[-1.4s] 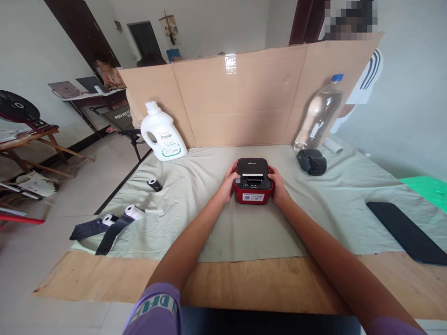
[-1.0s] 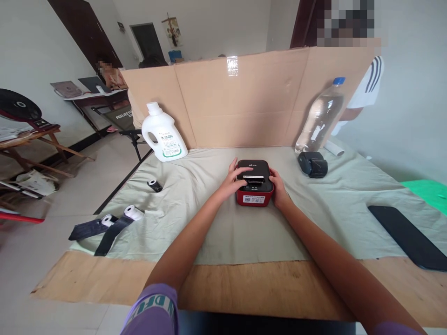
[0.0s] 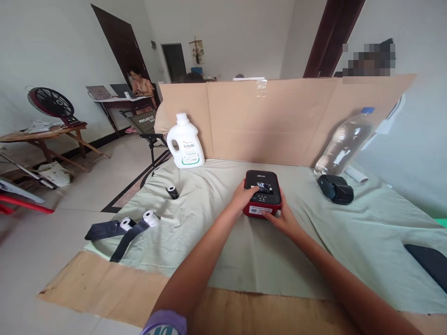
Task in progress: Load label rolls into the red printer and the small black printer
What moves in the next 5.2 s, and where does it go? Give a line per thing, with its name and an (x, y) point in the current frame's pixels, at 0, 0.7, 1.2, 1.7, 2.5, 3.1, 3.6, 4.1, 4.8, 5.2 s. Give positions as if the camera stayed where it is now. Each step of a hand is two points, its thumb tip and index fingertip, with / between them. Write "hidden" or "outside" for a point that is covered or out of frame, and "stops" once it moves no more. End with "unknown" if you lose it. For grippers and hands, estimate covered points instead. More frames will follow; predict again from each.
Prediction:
red label printer with black lid: (262, 195) (190, 172) stops
small black printer: (336, 189) (336, 189) (336, 189) (336, 189) (284, 196) (262, 207) stops
left hand: (260, 186)/(256, 180) (188, 165)/(188, 163) (211, 182)/(214, 169) (290, 262)/(293, 240) (308, 283)/(305, 254) (306, 284)/(305, 257) (259, 211)/(263, 207) (246, 213)/(254, 201) stops
right hand: (262, 211)/(275, 184) (187, 181)/(199, 159) (252, 193)/(254, 180) (330, 188)/(347, 181) (279, 197)/(296, 179) (257, 200)/(275, 187) (277, 195)/(272, 191) stops

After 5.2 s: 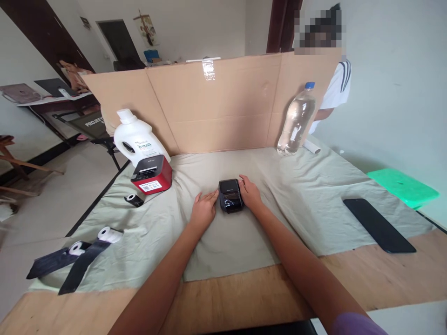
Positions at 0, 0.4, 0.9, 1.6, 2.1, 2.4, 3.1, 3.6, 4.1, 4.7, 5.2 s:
black label roll: hidden hidden hidden hidden hidden hidden hidden hidden (229, 185) (200, 187) (161, 202)
left hand: (211, 203)/(221, 192) (212, 202)/(220, 192) (210, 204)/(220, 192) (206, 207)/(220, 192) (208, 206)/(222, 192) (210, 204)/(221, 190) (217, 193)/(215, 176) (221, 182)/(225, 179) (230, 190)/(235, 184) (197, 180)/(198, 176) (164, 198)/(160, 196)

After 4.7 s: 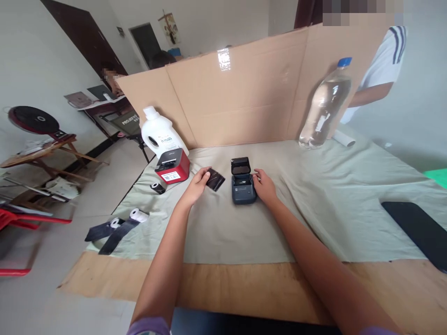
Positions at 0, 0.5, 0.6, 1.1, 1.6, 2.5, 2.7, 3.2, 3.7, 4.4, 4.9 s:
black label roll: (213, 179) (175, 192) (172, 191) (164, 188) (159, 189) (163, 190) (163, 190) (164, 188) (165, 191) stops
left hand: (210, 172)/(212, 169) (181, 188)/(178, 186) (178, 187)/(175, 185) (171, 189)/(165, 185) (169, 189)/(164, 185) (171, 190)/(168, 186) (172, 191)/(168, 184) (173, 191)/(165, 181) (173, 192)/(161, 184) stops

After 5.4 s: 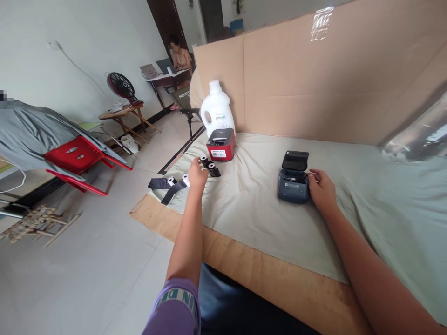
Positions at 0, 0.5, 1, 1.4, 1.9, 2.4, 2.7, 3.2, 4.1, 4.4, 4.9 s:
black label roll: (203, 160) (202, 158) (280, 170) (293, 177) (293, 180) (295, 180) (297, 180) hidden hidden hidden hidden
left hand: (205, 170)/(201, 157) (207, 160)/(203, 155) (278, 172)/(273, 160) (294, 186)/(280, 167) (295, 198)/(295, 187) (296, 200)/(295, 188) (293, 197)/(291, 195) (294, 203)/(288, 203) (295, 204)/(290, 204) (295, 203)/(293, 203) (276, 188)/(286, 176)
right hand: (310, 176)/(307, 170) (309, 175)/(308, 170) (312, 170)/(304, 168) (299, 175)/(295, 172) (300, 176)/(297, 170) (302, 173)/(309, 162) (304, 170)/(311, 158) (300, 175)/(299, 170) (295, 180)/(297, 167) stops

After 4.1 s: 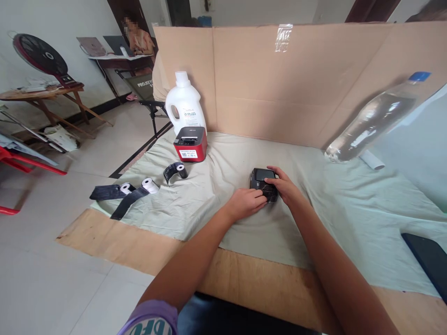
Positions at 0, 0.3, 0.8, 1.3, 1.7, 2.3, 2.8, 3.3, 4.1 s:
small black printer: (263, 184) (264, 184) (264, 185) (263, 185) (263, 186) (263, 185) (328, 167) (345, 174) (344, 172)
left hand: (266, 202)/(262, 202) (266, 202)/(264, 201) (249, 187)/(257, 176) (248, 187)/(259, 177) (249, 186)/(260, 179) (257, 200)/(265, 189) (318, 183)/(329, 173) (338, 186)/(349, 177) (176, 139)/(177, 139)
right hand: (266, 179)/(266, 167) (266, 179)/(266, 166) (266, 179)/(267, 167) (273, 179)/(269, 168) (272, 180)/(269, 168) (274, 174)/(270, 173) (351, 160)/(336, 159) (367, 170)/(355, 168) (207, 156)/(214, 140)

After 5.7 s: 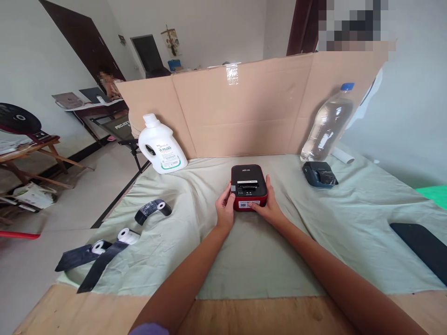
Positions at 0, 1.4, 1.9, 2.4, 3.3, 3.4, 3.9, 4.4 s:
left hand: (233, 192)/(233, 182) (231, 193)/(233, 191) (231, 192)/(233, 191) (232, 192)/(234, 186) (231, 191)/(234, 183) (231, 191)/(234, 183) (234, 178)/(238, 177) (247, 188)/(250, 186)
right hand: (248, 203)/(268, 174) (248, 203)/(263, 176) (248, 203)/(263, 176) (248, 202)/(264, 175) (248, 202)/(259, 179) stops

